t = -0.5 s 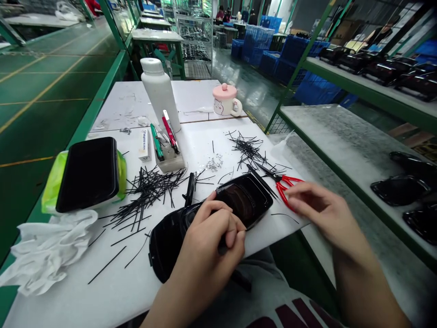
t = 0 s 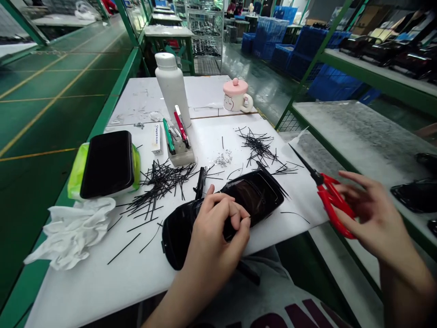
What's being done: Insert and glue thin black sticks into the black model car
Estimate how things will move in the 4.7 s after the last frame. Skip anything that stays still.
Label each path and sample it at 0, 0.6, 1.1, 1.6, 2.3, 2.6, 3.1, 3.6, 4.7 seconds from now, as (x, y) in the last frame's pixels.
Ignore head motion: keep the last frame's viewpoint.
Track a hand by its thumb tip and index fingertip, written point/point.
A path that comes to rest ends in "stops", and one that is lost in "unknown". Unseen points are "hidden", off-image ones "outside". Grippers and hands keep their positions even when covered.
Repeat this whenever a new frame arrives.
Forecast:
red-handled scissors: (326, 191) (308, 245) (306, 244) (306, 245) (293, 180) (295, 186) stops
small white glue bottle: (289, 149) (289, 149) (289, 149) (289, 149) (289, 149) (289, 147) (304, 240) (277, 251) (278, 249)
left hand: (241, 217)/(234, 233) (242, 221)/(234, 236) (242, 221)/(232, 236) (241, 222)/(232, 238) (241, 221)/(235, 237) (234, 228)/(231, 247) (231, 212)/(225, 228) (230, 215)/(226, 230) (229, 218)/(229, 231)
right hand: (323, 206)/(330, 179) (312, 253)/(307, 228) (309, 252)/(302, 228) (309, 254)/(302, 232) (299, 170)/(301, 168) (283, 145)/(286, 142) (290, 231)/(280, 229) (264, 239)/(255, 242) (264, 238)/(258, 241)

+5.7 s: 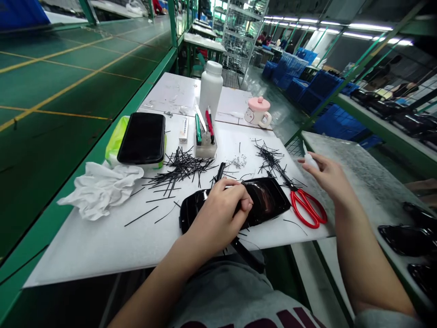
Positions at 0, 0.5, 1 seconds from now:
small white glue bottle: (311, 162) (301, 168) (301, 168)
left hand: (245, 204)/(243, 214) (258, 214)/(261, 227) (264, 213)/(267, 223)
right hand: (300, 166)/(301, 158) (302, 175)/(307, 168) (287, 191)/(283, 182)

